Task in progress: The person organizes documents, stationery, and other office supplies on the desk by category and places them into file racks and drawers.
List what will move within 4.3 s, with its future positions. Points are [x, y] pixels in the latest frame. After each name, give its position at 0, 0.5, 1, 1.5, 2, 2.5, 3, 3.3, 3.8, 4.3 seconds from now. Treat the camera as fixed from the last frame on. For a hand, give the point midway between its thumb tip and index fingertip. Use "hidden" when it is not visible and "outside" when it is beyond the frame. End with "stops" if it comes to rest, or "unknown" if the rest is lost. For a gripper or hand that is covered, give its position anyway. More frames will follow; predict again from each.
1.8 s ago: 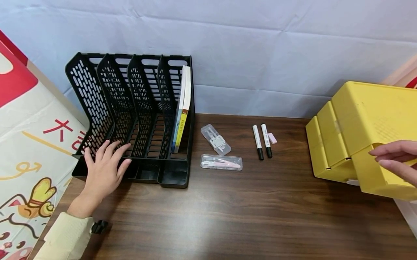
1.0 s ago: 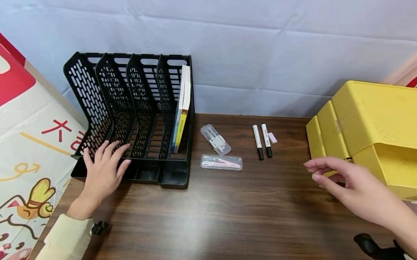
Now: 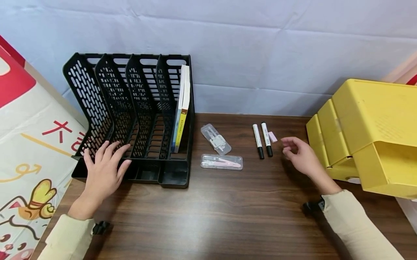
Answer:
pink eraser: [272, 136] [272, 136] [272, 136] [271, 136] [271, 138] [276, 141] [278, 147] [279, 153] [286, 161] [308, 171]
right hand: [287, 145] [278, 135] [277, 135] [275, 137] [274, 139] [279, 142] [280, 150] [280, 156] [288, 163] [310, 174]

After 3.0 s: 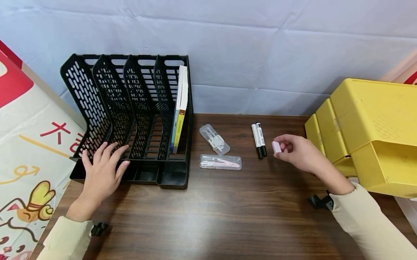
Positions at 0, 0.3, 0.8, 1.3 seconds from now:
pink eraser: [276, 147] [277, 153] [284, 161] [306, 171]
right hand: [279, 150] [279, 155] [286, 163] [308, 174]

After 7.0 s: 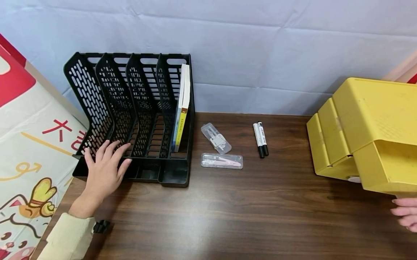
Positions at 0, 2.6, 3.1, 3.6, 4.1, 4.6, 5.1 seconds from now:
yellow drawer with white handle: [390, 167] hidden [384, 151] stops

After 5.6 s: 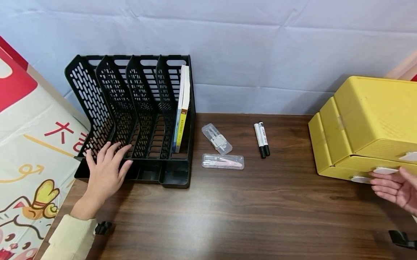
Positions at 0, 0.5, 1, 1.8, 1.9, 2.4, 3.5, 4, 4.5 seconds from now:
yellow drawer with white handle: [371, 166] [372, 166] [374, 169] [378, 176] [378, 177] stops
right hand: [390, 169] [391, 169] [394, 177] [402, 198] [401, 198] [404, 204] unknown

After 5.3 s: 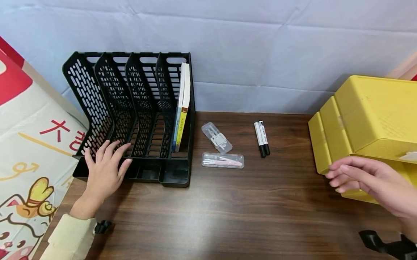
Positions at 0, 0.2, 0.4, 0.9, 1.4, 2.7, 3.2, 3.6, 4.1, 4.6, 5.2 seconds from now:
white marker with black cap: [265, 138] [265, 138] [265, 138] [265, 138] [265, 138] [266, 136] [268, 134] [266, 133] [266, 140] [281, 152] [326, 159]
right hand: [340, 168] [321, 164] [299, 158] [281, 144] [273, 140] [270, 137] [275, 137] [275, 137] [277, 144] [293, 154] [340, 162]

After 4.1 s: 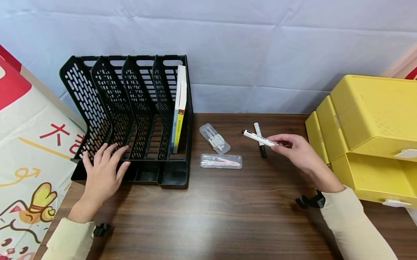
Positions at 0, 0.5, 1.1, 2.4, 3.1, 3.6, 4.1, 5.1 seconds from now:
white marker with black cap: [263, 140] [278, 151] [322, 158] [383, 176] [378, 183] [375, 187] [366, 190] [366, 190]
right hand: [274, 144] [290, 153] [336, 161] [399, 177] [384, 181] [381, 187] [380, 188] [382, 172]

